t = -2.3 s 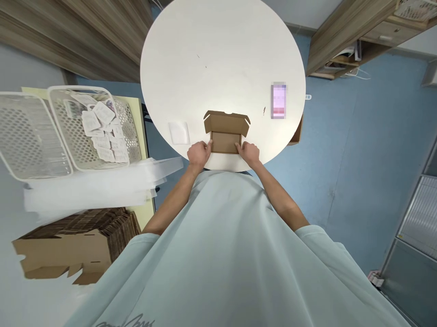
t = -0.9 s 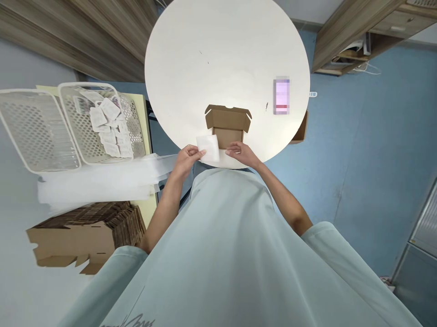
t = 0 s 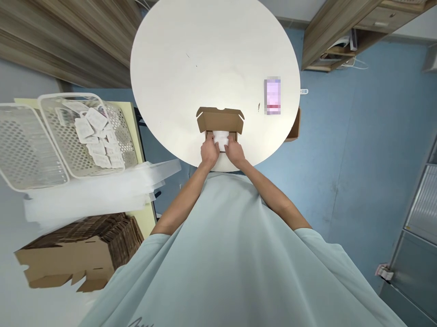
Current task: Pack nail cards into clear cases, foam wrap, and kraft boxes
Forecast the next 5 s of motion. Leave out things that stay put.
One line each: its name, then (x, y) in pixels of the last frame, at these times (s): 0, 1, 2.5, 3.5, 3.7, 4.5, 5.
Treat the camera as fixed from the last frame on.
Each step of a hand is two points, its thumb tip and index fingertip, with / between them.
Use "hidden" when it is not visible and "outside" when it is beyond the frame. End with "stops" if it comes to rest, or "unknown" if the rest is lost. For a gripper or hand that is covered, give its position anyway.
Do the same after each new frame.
small kraft mailer box: (221, 127) (221, 133) (224, 138) (227, 141) (227, 139) (228, 139) (231, 148)
left hand: (219, 143)/(217, 136) (210, 125)/(202, 110) (213, 153)/(213, 148) (213, 142)/(213, 144) (214, 141)/(212, 134) (214, 142)/(212, 136) (220, 157)/(217, 152)
right hand: (226, 146)/(225, 140) (232, 120)/(235, 114) (240, 148)/(238, 149) (244, 137)/(242, 138) (243, 137)/(242, 131) (242, 136)/(242, 131) (243, 154)/(242, 149)

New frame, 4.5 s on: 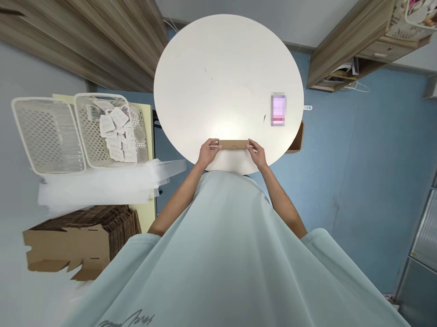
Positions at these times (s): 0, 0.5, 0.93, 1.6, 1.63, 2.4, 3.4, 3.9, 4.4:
small kraft mailer box: (234, 144) (235, 153) (233, 153) (237, 164) (238, 165) (277, 182) (329, 151) (319, 130) (297, 127)
left hand: (221, 147)/(219, 141) (225, 161)/(222, 156) (224, 162)/(221, 159) (225, 170)/(221, 167) (226, 171)/(222, 168) (268, 190)/(259, 181) (317, 154)/(311, 152) (320, 136)/(315, 133) unknown
right hand: (247, 143)/(247, 139) (246, 160)/(246, 156) (246, 158)/(245, 156) (247, 171)/(249, 168) (248, 173)/(250, 170) (288, 194)/(287, 190) (342, 159)/(336, 161) (315, 136)/(317, 137) (295, 134)/(297, 133)

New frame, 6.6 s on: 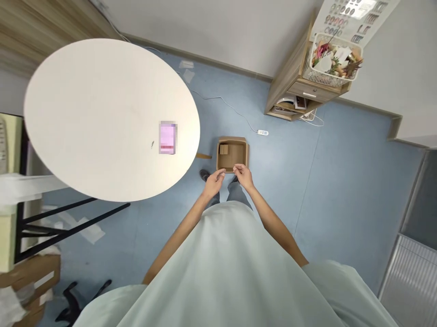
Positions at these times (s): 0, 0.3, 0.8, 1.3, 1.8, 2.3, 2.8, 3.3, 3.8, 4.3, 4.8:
left hand: (224, 174)/(227, 171) (212, 184)/(216, 179) (94, 231)/(119, 211) outside/(15, 251) outside outside outside outside outside outside outside
right hand: (231, 167)/(233, 167) (227, 178)/(228, 177) (142, 212)/(155, 209) (15, 247)/(41, 237) outside outside outside outside outside outside outside

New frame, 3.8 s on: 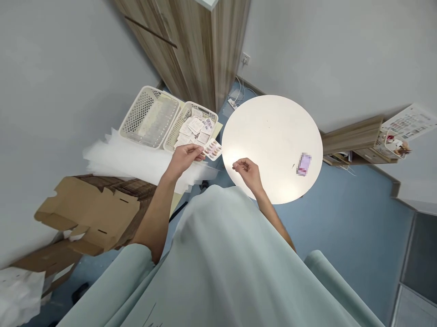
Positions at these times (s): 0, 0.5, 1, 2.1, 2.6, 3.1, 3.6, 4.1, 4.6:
white card of pink press-on nails: (212, 150) (246, 171) (251, 175) (236, 160) (239, 163) (238, 168) (236, 159) (238, 161) (239, 164)
left hand: (207, 147)/(204, 151) (244, 162)/(237, 166) (252, 163)/(259, 161) (234, 155)/(229, 152) (234, 155)/(230, 151) (241, 164)/(240, 149) (243, 159)/(235, 147) (232, 158)/(230, 152) (234, 152)/(229, 161)
right hand: (232, 163)/(235, 165) (256, 172)/(252, 176) (260, 176)/(255, 182) (242, 168)/(243, 174) (247, 166)/(247, 173) (240, 169)/(239, 174) (235, 167)/(236, 171) (246, 163)/(245, 168) (247, 166)/(246, 169)

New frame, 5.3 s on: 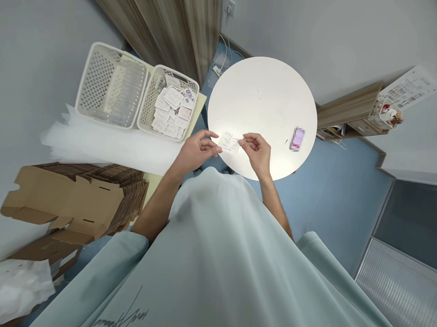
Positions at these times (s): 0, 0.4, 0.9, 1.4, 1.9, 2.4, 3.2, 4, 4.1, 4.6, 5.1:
white card of pink press-on nails: (229, 143) (229, 145) (227, 144) (233, 145) (233, 152) (227, 148) hidden (225, 145) stops
left hand: (227, 149)/(219, 141) (227, 151)/(219, 150) (221, 135)/(219, 136) (227, 137)/(226, 132) (230, 154)/(228, 145) (221, 150)/(219, 144) (153, 125)/(154, 118) (115, 124)/(117, 114) (113, 125)/(115, 114) (113, 127)/(119, 117) (108, 124)/(117, 118)
right hand: (238, 138)/(240, 137) (240, 141)/(240, 142) (238, 150)/(239, 149) (242, 155)/(242, 146) (235, 154)/(240, 156) (230, 154)/(231, 153) (194, 140)/(194, 138) (163, 137)/(166, 137) (163, 139)/(166, 138) (166, 144)/(169, 143) (171, 147)/(172, 146)

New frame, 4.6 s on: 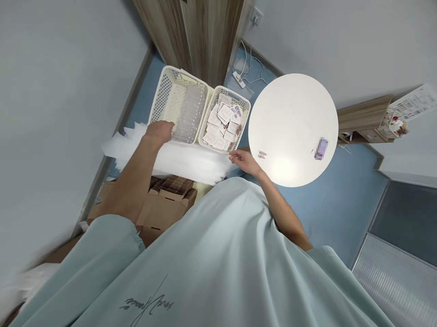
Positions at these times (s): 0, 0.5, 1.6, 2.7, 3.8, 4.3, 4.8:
clear plastic case: hidden hidden (287, 158) (289, 159) (281, 168) stops
left hand: (173, 139)/(173, 128) (170, 136)/(173, 130) (300, 155)/(288, 148) (297, 159)/(283, 152) (290, 172)/(278, 157) (285, 174)/(274, 159) (286, 174)/(273, 159)
right hand: (228, 157)/(228, 156) (232, 160)/(231, 158) (292, 160)/(285, 157) (286, 167)/(291, 148) (284, 176)/(276, 162) stops

